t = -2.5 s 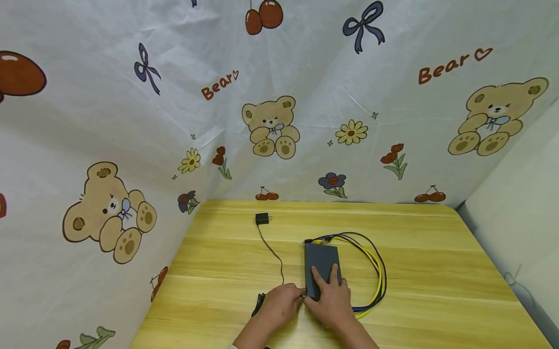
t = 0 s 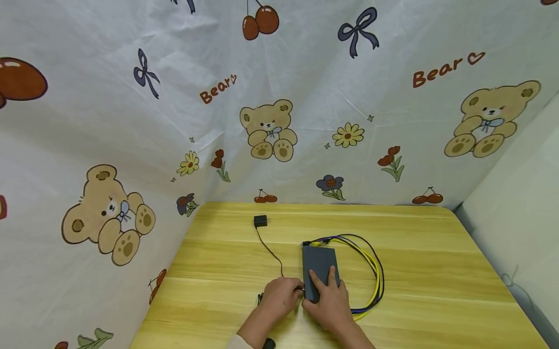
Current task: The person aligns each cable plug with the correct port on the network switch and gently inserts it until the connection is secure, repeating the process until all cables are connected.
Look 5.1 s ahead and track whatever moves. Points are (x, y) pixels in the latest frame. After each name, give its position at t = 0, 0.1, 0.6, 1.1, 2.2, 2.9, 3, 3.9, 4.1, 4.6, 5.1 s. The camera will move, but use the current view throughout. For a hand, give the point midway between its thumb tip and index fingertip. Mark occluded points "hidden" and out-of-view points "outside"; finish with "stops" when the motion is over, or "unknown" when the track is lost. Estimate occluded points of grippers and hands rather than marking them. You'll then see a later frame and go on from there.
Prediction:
dark gray network switch: (321, 274) (321, 274) (320, 274) (320, 275) (312, 278) (313, 280) (311, 281) (299, 289) stops
left hand: (309, 292) (309, 290) (310, 292) (303, 295) (293, 296) (325, 301) (325, 302) (311, 307) (310, 307) (312, 309) (316, 305)
right hand: (311, 285) (311, 286) (310, 286) (311, 286) (332, 295) (342, 317) (344, 321) (334, 310) (328, 309) (325, 310) (334, 312)

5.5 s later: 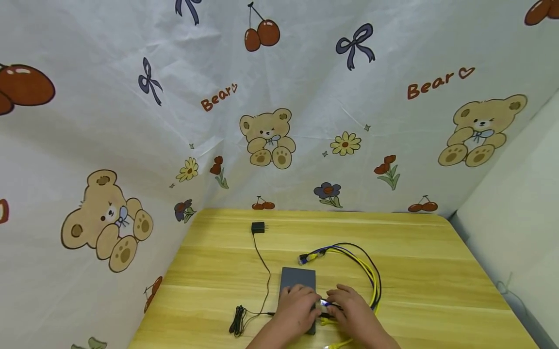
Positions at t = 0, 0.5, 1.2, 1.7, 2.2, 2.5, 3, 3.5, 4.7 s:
dark gray network switch: (298, 300) (298, 300) (297, 300) (300, 305) (302, 309) (303, 309) stops
left hand: (327, 310) (326, 300) (317, 294) (319, 295) (321, 303) (323, 305) (323, 305) (325, 306) (328, 307)
right hand: (331, 307) (330, 305) (334, 303) (333, 298) stops

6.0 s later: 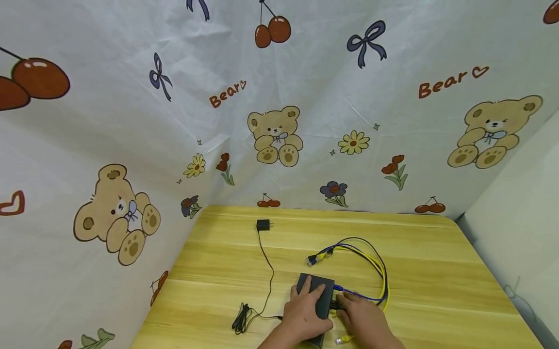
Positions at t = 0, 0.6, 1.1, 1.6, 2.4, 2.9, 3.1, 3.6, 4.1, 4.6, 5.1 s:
right hand: (341, 309) (340, 315) (344, 312) (344, 304) (341, 306) (341, 308) (340, 307) (340, 303) (340, 305) (341, 316) (345, 327)

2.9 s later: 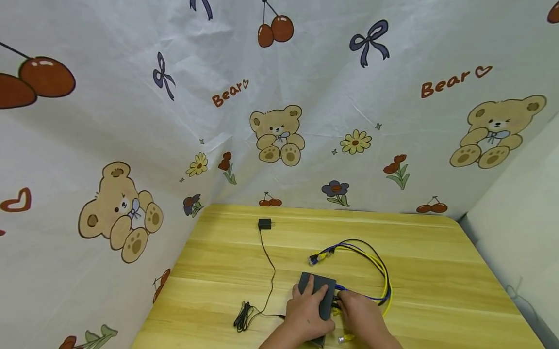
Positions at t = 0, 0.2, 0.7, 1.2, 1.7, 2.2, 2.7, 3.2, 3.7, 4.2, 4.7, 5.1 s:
right hand: (342, 307) (341, 306) (342, 302) (341, 304) (343, 315) (346, 326) (344, 328) (342, 316) stops

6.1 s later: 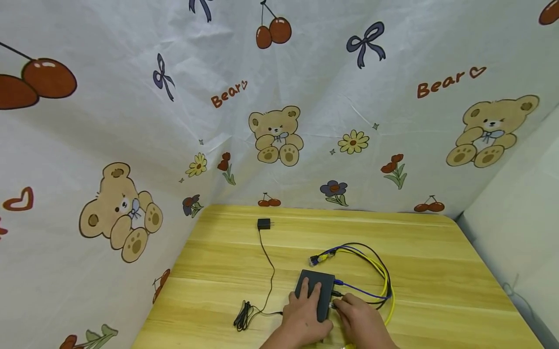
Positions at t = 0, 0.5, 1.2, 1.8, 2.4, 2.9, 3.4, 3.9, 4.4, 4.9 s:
right hand: (338, 311) (337, 311) (337, 308) (339, 327) (345, 329) (344, 333) (342, 332) (340, 324) (340, 329) (340, 331)

